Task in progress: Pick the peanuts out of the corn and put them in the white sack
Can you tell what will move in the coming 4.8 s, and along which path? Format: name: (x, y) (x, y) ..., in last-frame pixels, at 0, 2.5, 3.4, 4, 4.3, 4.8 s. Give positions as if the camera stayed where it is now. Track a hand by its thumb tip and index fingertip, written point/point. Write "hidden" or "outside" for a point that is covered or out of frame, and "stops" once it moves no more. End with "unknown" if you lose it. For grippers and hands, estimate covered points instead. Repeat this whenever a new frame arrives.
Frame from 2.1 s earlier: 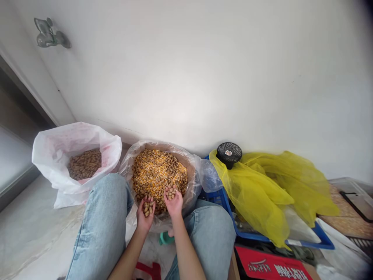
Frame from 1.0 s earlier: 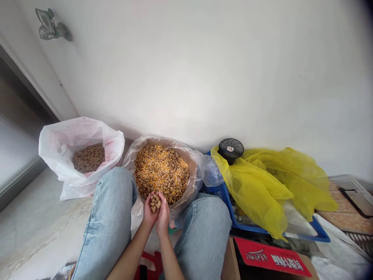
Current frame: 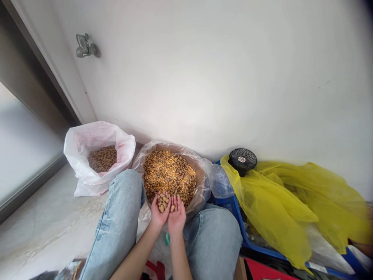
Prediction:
small handful of peanuts: hidden hidden (163, 224) (158, 218) (159, 216) (159, 210)
handful of peanuts: hidden hidden hidden (175, 189) (180, 194) (177, 197)
left hand: (160, 197)/(159, 193) (148, 207)/(151, 205) (161, 216)/(161, 218) (157, 212)/(156, 212) (156, 210)/(157, 209) (157, 206)/(159, 202)
right hand: (182, 203)/(178, 197) (171, 188)/(173, 185) (153, 203)/(147, 197) (178, 185)/(176, 182) (185, 189)/(184, 186) (184, 194)/(181, 189)

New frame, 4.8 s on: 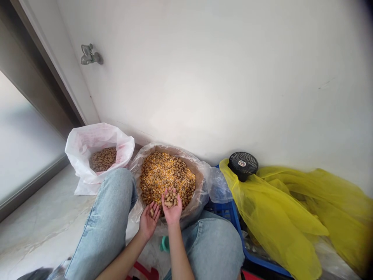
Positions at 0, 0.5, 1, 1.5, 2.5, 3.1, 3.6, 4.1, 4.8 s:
small handful of peanuts: (153, 211) (156, 208) (154, 208) (141, 181) hidden hidden hidden hidden hidden
left hand: (151, 207)/(153, 203) (154, 203)/(156, 199) (153, 203)/(155, 200) (141, 179)/(144, 172) (124, 154)/(136, 150) (128, 155)/(134, 153) (144, 161)/(147, 160) stops

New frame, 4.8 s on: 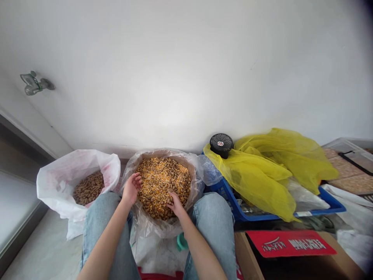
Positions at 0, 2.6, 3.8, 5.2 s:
left hand: (136, 176)/(138, 174) (142, 174)/(144, 173) (140, 175)/(143, 173) (145, 177)/(147, 175)
right hand: (169, 194)/(170, 191) (175, 202)/(168, 199) unknown

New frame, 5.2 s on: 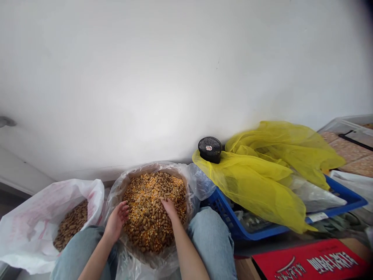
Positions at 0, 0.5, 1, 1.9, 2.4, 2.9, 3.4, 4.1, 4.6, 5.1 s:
left hand: (124, 205)/(126, 202) (123, 206)/(125, 202) (124, 203)/(127, 198) (120, 204)/(123, 200) (118, 204)/(122, 201) (121, 205)/(124, 204) (118, 203)/(121, 200) (119, 210)/(123, 207) (142, 224)/(144, 217) (145, 234)/(146, 220)

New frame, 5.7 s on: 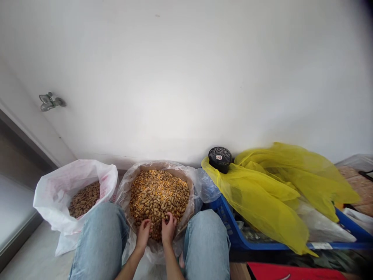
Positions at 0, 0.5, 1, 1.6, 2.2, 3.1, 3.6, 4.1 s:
handful of peanuts: hidden hidden hidden (169, 217) (160, 219) (142, 190) (87, 197) hidden
right hand: (165, 219)/(167, 213) (163, 218)/(168, 211) (162, 217)/(166, 210) (166, 218)/(168, 212) (160, 221)/(162, 213) (141, 190)/(143, 184) (98, 186)/(103, 179) (156, 196)/(157, 193)

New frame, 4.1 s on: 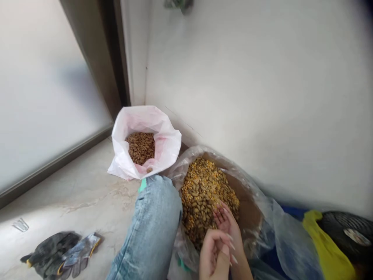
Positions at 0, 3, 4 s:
handful of peanuts: hidden (208, 211) (222, 236)
left hand: (224, 243)/(231, 245) (201, 245)/(202, 236) (204, 218)/(209, 221)
right hand: (225, 210)/(223, 203) (209, 215)/(207, 205) (229, 237)/(224, 224)

